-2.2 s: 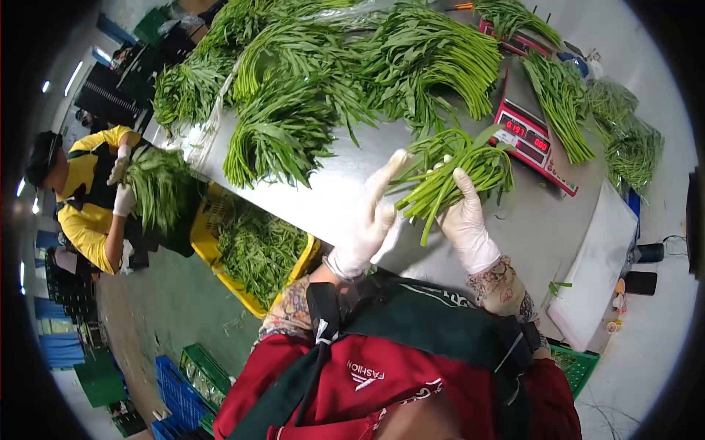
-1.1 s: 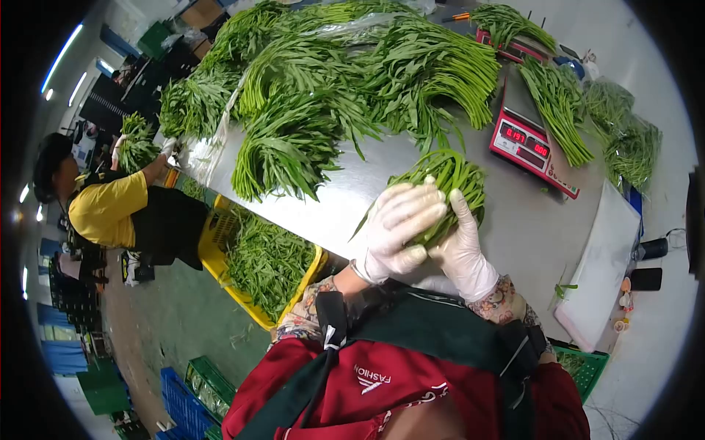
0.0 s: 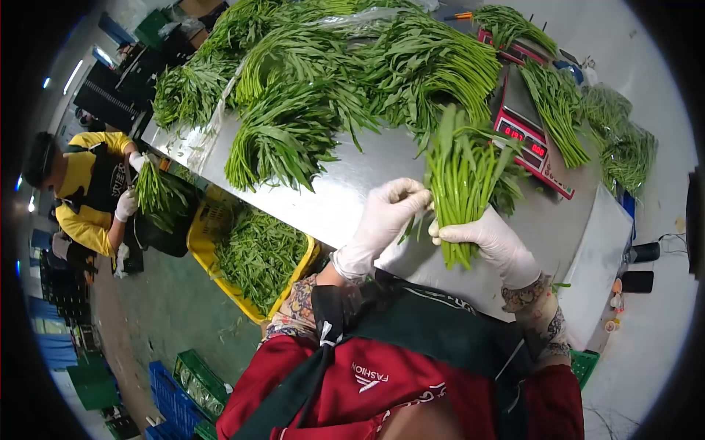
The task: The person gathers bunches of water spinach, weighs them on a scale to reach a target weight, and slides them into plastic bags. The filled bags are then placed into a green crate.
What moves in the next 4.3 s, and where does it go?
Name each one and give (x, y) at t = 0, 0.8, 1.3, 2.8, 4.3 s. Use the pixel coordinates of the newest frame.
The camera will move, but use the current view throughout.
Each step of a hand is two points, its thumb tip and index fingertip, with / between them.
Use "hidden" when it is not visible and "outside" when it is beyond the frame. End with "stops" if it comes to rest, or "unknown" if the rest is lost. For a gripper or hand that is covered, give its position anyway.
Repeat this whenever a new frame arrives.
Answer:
bunch of water spinach: (463, 187) (441, 182) (456, 241) hidden (572, 113)
left hand: (424, 194)/(426, 196) (419, 272)/(482, 188) (449, 257)/(483, 187) (463, 193)/(470, 168) (478, 206)/(481, 193)
right hand: (447, 231)/(439, 208) (450, 247)/(435, 250) (487, 272)/(454, 279) (666, 123)/(669, 121) (586, 132)/(583, 130)

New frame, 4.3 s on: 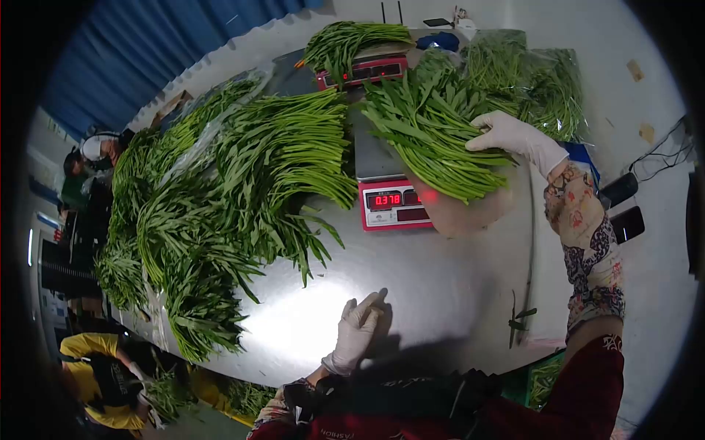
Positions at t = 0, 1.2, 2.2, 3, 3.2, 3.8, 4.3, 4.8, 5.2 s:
bunch of water spinach: (441, 132) (457, 128) (448, 124) (429, 144) stops
small bunch of water spinach: hidden (456, 116) (468, 96) (393, 331) (382, 357) (364, 361) (299, 331) (186, 218) hidden
left hand: (377, 313)/(376, 297) (458, 166)/(466, 142) (482, 172)/(475, 145) (445, 381)/(446, 346) (419, 399)/(428, 367) (383, 356)/(392, 328) (291, 345)/(303, 318) (187, 358)/(183, 352) (172, 332)/(171, 328)
right hand: (471, 148)/(468, 141) (484, 138)/(469, 125) (483, 106)/(476, 103) (426, 356)/(419, 336) (409, 381)/(404, 370) (388, 380)/(386, 357) (358, 365)/(353, 351) (195, 234)/(204, 222) (182, 341)/(182, 331)

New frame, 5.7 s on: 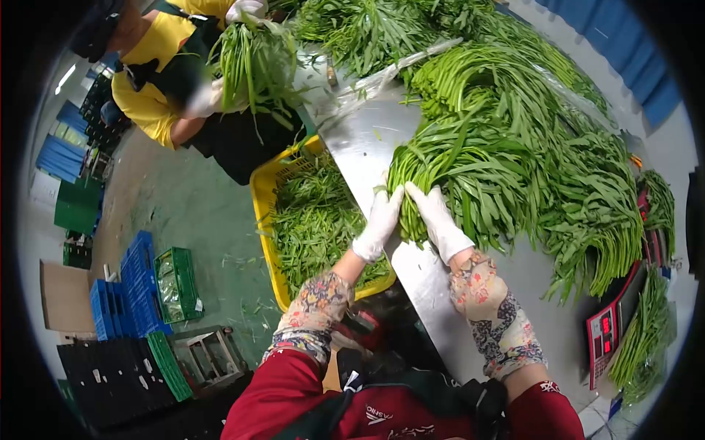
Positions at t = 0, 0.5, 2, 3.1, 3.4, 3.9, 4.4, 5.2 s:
bunch of water spinach: (642, 333) (642, 333) (616, 362) (552, 383) (550, 377) (549, 374) (548, 380) (531, 393)
large bunch of water spinach: (457, 181) (488, 223) (508, 255) stops
translucent plastic sheet: hidden hidden (579, 386) (506, 414) (507, 410) (511, 417) (511, 417) (511, 396)
left hand: (402, 190)/(390, 171) (480, 285)/(455, 260) (570, 381)/(569, 372) (446, 402)/(444, 393) (465, 402)/(462, 393) (525, 396)/(520, 359) (516, 388)/(524, 350) (517, 380)/(538, 365)
right hand: (409, 186)/(417, 183) (477, 269)/(474, 247) (608, 389)/(608, 384) (511, 417)/(535, 398) (510, 412)/(530, 395) (500, 408)/(509, 397) (531, 413)/(531, 406) (527, 403)/(542, 382)

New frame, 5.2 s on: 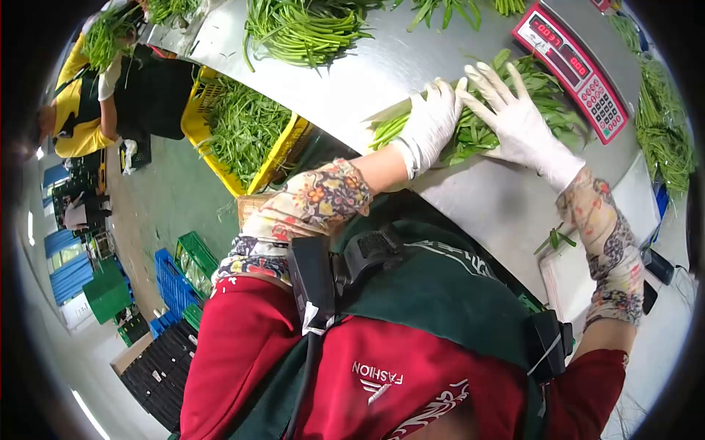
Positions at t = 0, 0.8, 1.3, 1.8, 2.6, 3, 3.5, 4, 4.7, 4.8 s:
bunch of water spinach: (468, 121) (463, 148) (567, 344) (536, 377) (575, 327) (564, 313) (539, 264) (518, 190) (522, 160) (514, 153)
translucent plastic sheet: (441, 137) (453, 146) (561, 338) (534, 370) (583, 323) (571, 315) (545, 272) (519, 209) (519, 179) (515, 174)
clear plastic bag: hidden hidden (632, 257) (616, 271) (619, 287) (597, 261) (558, 252) (524, 181) (519, 164) (512, 165)
left hand: (444, 119)/(455, 87) (419, 159)/(445, 107) (574, 248)/(594, 234) (582, 287)/(583, 283) (572, 333)/(578, 337) (573, 263)/(571, 257) (532, 265)/(539, 257) (495, 246)/(506, 237) (478, 250)/(467, 249) (473, 255)/(462, 255)
right hand: (484, 148)/(458, 90) (492, 190)/(481, 123) (531, 369)/(578, 356) (502, 391)/(541, 389) (549, 335)/(582, 335) (544, 330)/(577, 317) (534, 263)/(579, 248) (511, 178)/(553, 154) (494, 193)/(527, 159) (491, 172)/(518, 141)

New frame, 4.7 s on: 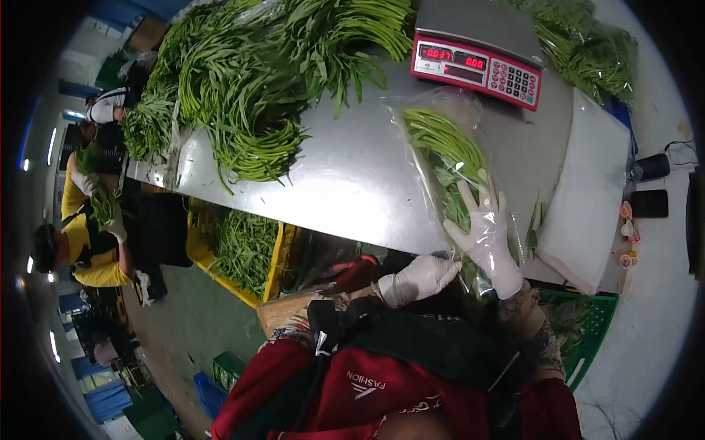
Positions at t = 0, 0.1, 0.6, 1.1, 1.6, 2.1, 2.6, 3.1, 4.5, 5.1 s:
bunch of water spinach: (457, 176) (448, 175) (473, 192) (530, 156) (482, 158) (460, 88) (414, 151) (422, 171) (411, 172) (395, 150)
translucent plastic sheet: (457, 192) (452, 191) (474, 218) (526, 131) (525, 41) (498, 44) (490, 46) (458, 115) stops
clear plastic bag: (452, 181) (448, 185) (474, 203) (525, 158) (492, 152) (480, 74) (419, 160) (429, 194) (418, 180) (404, 170)
left hand: (459, 270)/(453, 274) (460, 276)/(453, 281) (451, 250)/(481, 232) (487, 225)/(479, 83) (467, 190)/(466, 75) (449, 32)/(460, 27) (396, 255)/(430, 227) (405, 229)/(403, 226) (373, 247)/(382, 245) (354, 178)/(349, 171)
right hand: (449, 216)/(460, 173) (439, 201)/(446, 163) (504, 275)/(511, 251) (627, 207)/(632, 139) unknown

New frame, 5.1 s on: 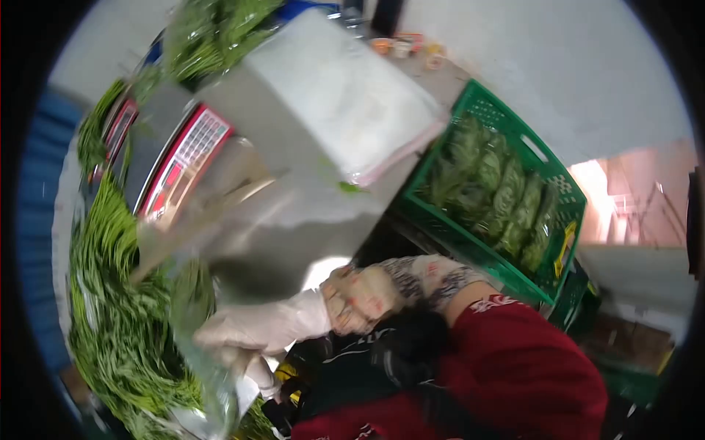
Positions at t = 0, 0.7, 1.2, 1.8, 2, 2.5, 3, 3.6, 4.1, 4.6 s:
bunch of water spinach: (198, 319) (544, 167) (489, 163) (463, 169) (463, 182) hidden hidden hidden hidden hidden
translucent plastic sheet: (209, 209) (209, 209) (209, 209) (209, 209) (209, 209) (199, 246) (114, 176) (98, 293) stops
clear plastic bag: (204, 335) (549, 170) (489, 163) (466, 167) (465, 179) hidden hidden hidden hidden hidden
left hand: (228, 337)/(223, 337) (483, 205)/(482, 200) (465, 177)/(461, 173) (448, 184)/(437, 165) (328, 271)/(318, 259) (226, 393)/(225, 389) (220, 413)/(217, 425) (222, 398)/(219, 400) (207, 399)/(203, 394) (205, 399)/(200, 396)
right hand: (203, 332)/(228, 353) (596, 188)/(601, 191) (518, 229)/(518, 229) (455, 167)/(450, 150) (443, 155)/(437, 150) (246, 219)/(227, 217) (173, 167)/(156, 153) (196, 384)/(181, 371) (201, 396)/(195, 375) (200, 404)/(199, 388)

